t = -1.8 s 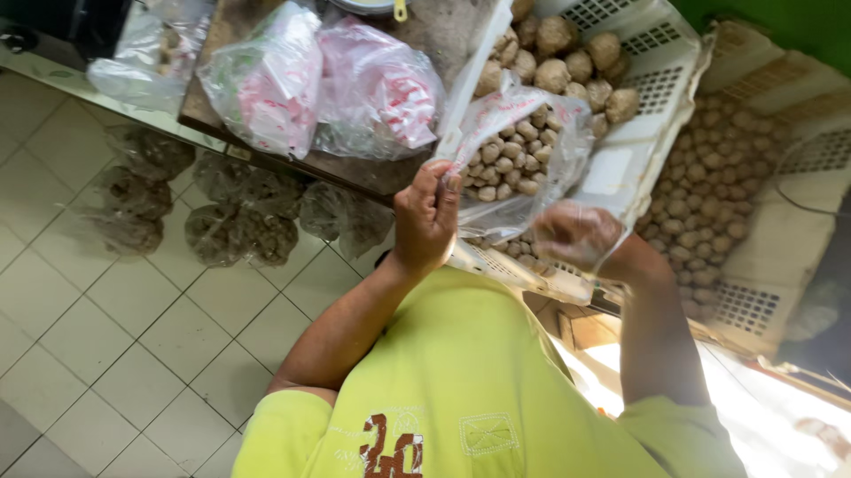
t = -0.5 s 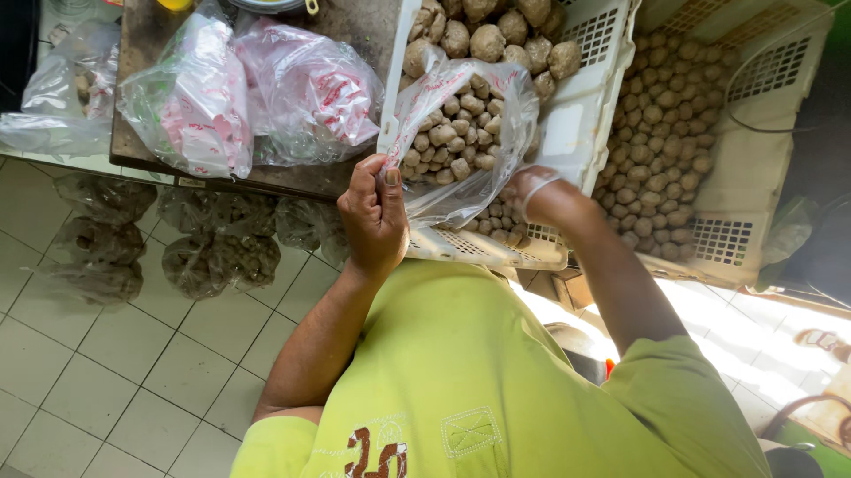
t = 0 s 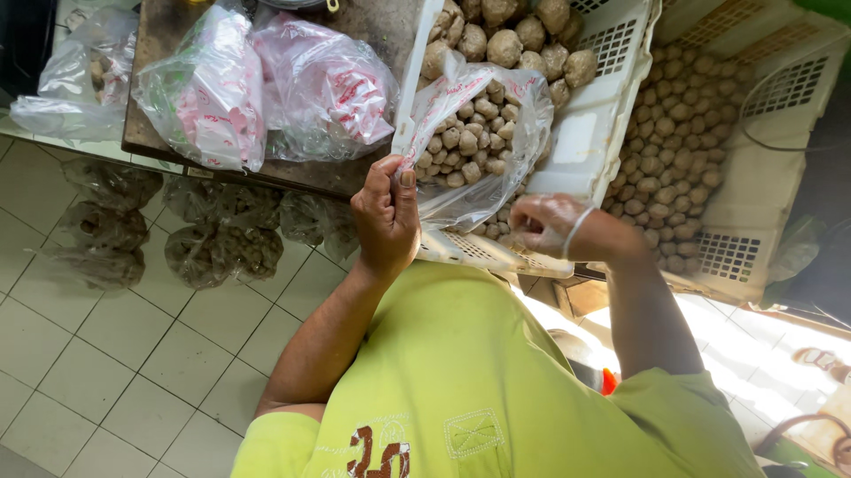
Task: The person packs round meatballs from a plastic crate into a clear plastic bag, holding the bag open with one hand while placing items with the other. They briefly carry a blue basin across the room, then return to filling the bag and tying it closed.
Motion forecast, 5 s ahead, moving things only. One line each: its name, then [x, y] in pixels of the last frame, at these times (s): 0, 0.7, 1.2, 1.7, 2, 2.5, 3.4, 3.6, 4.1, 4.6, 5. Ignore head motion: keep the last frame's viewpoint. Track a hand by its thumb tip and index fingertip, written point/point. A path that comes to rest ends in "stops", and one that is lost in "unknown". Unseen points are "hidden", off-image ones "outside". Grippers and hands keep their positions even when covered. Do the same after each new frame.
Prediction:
right hand: [520, 239]/[528, 236] [488, 222]/[488, 214] [543, 177]/[530, 168] [518, 178]/[512, 171] [531, 233]/[527, 221] [519, 207]/[513, 194] [495, 212]/[491, 198] [460, 197]/[459, 180] [510, 122]/[516, 98] [507, 134]/[542, 78] [518, 136]/[545, 83]

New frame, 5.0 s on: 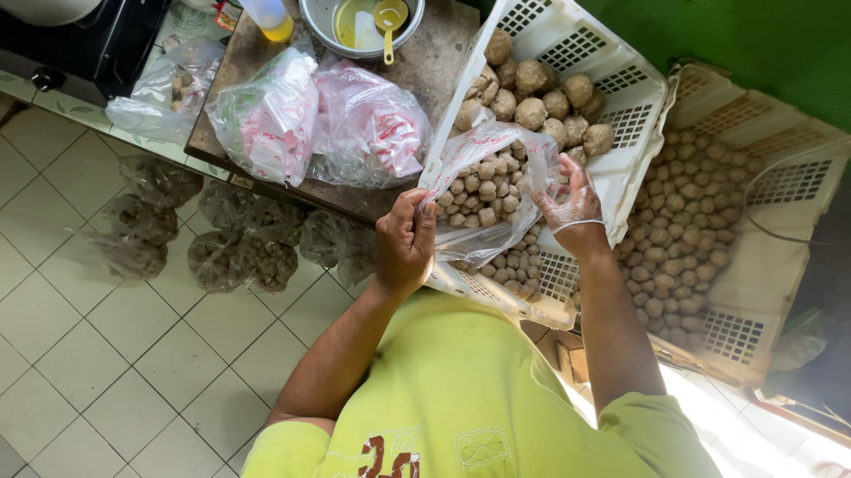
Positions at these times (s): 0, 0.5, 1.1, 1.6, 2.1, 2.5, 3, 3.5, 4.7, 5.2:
clear plastic bag of meatballs: [487, 186] [483, 186] [483, 181] [494, 179] [507, 225] [497, 230] stops
squeeze bottle of yellow oil: [269, 16] [269, 16] [269, 16] [269, 16] [269, 16] [269, 16] outside outside [539, 250] [551, 271]
left hand: [432, 205]/[428, 194] [430, 202]/[428, 193] [431, 199]/[429, 191] [446, 152]/[455, 158] [453, 170]/[458, 179] [400, 158]/[388, 137] outside [290, 35]/outside [438, 233]/[433, 230] [439, 241]/[433, 237]
right hand: [533, 197]/[562, 154] [526, 194]/[550, 155] [519, 186]/[556, 143] [575, 133]/[561, 132] [580, 227]/[591, 204] [566, 262]/[602, 228] [591, 324]/[629, 323] [522, 297]/[566, 272] [564, 260]/[565, 237] [564, 284]/[563, 256]

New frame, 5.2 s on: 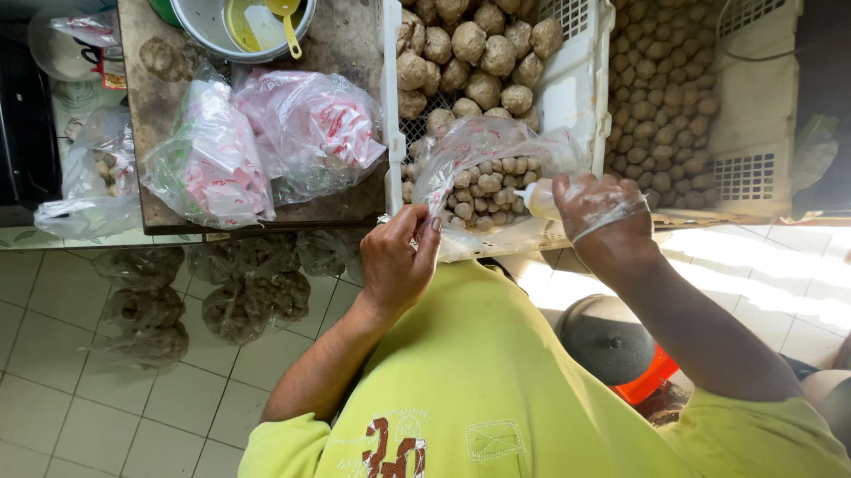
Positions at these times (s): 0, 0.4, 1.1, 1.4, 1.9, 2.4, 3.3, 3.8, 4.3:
clear plastic bag of meatballs: [489, 183] [492, 182] [442, 162] [507, 146] [500, 180] [497, 180] [517, 154] [528, 160] [522, 161]
squeeze bottle of yellow oil: [556, 199] [579, 198] outside [111, 27] [140, 38] stops
left hand: [436, 218]/[428, 217] [431, 219]/[427, 215] [442, 218]/[449, 205] [443, 230]/[447, 205] [436, 225]/[425, 222] [474, 203]/[479, 208] [521, 67]/[521, 80] [526, 79]/[532, 98] [524, 81]/[536, 92]
right hand: [572, 206]/[560, 179] [586, 224]/[595, 174] [72, 31]/outside [72, 55]/outside [476, 83]/[497, 15] [579, 170]/[582, 172] [605, 99]/[614, 66] [594, 92]/[583, 88] [619, 137]/[594, 124]

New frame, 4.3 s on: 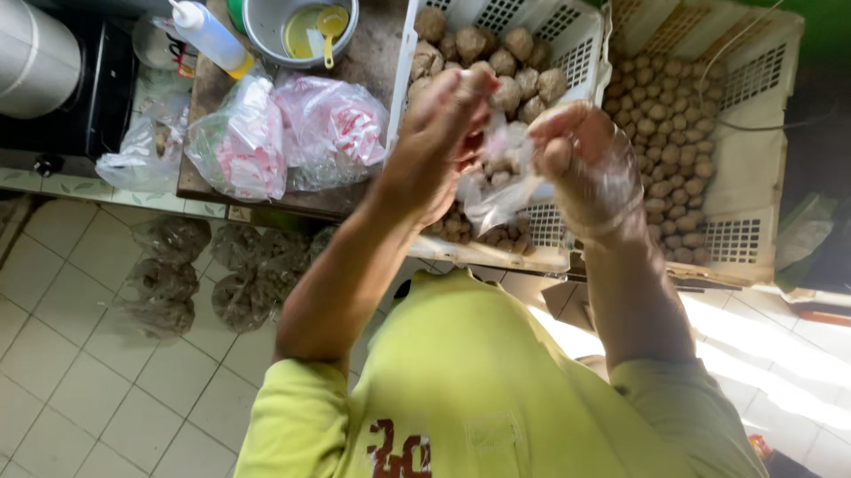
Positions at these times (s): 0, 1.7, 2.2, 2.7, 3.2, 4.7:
clear plastic bag of meatballs: [499, 179] [492, 192] [499, 155] [509, 154] [483, 170] [502, 182]
left hand: [483, 97]/[499, 111] [602, 84]/[608, 80] [547, 154]/[545, 162] [522, 138]/[532, 129] [530, 203]/[528, 147] [536, 133]/[546, 117]
right hand: [553, 151]/[542, 142] outside [552, 113]/[548, 105] [582, 106]/[560, 102] [523, 199]/[518, 193] [554, 188]/[565, 169]

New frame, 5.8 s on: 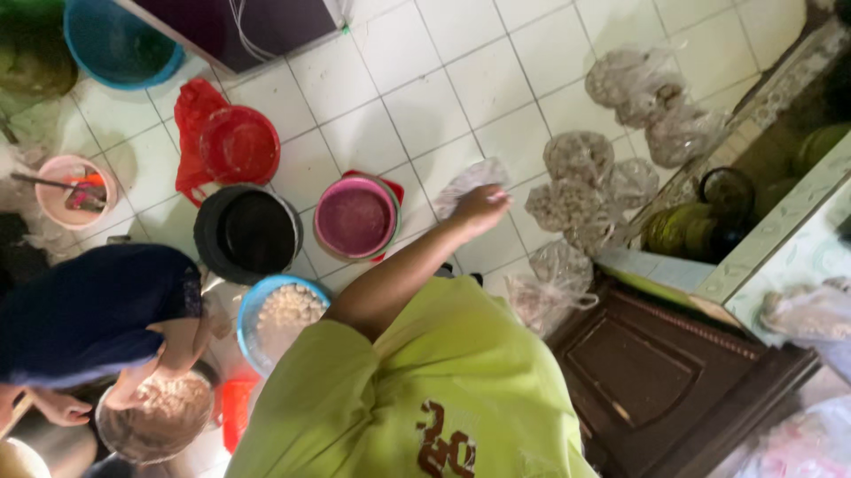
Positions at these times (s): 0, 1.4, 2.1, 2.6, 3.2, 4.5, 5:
clear plastic bag of meatballs: [471, 186] [362, 79] stops
left hand: [518, 195]/[513, 195] [393, 3]/[389, 14] [529, 272]/[531, 247] [539, 309]/[543, 306] [527, 395]/[531, 391] [307, 452]/[313, 462] [240, 414]/[261, 405]
right hand: [545, 382]/[549, 377] [510, 178]/[510, 186] [556, 386]/[553, 384] [366, 387]/[359, 379] [360, 337]/[327, 336] [272, 354]/[273, 339] [242, 334]/[243, 309]

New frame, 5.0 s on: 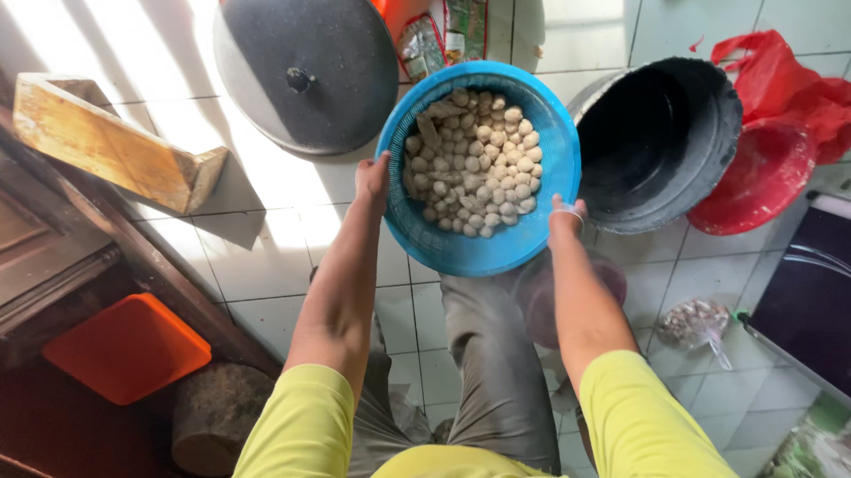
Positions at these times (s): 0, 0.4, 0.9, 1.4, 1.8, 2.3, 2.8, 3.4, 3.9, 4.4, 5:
blue plastic colander basin: [479, 169] [463, 214] outside outside outside outside outside outside outside [381, 312] [474, 356]
left hand: [399, 109]/[390, 133] [290, 231]/[321, 257] outside outside outside outside outside outside unknown
right hand: [551, 160]/[588, 167] [596, 202]/[602, 221] outside outside outside outside outside outside unknown

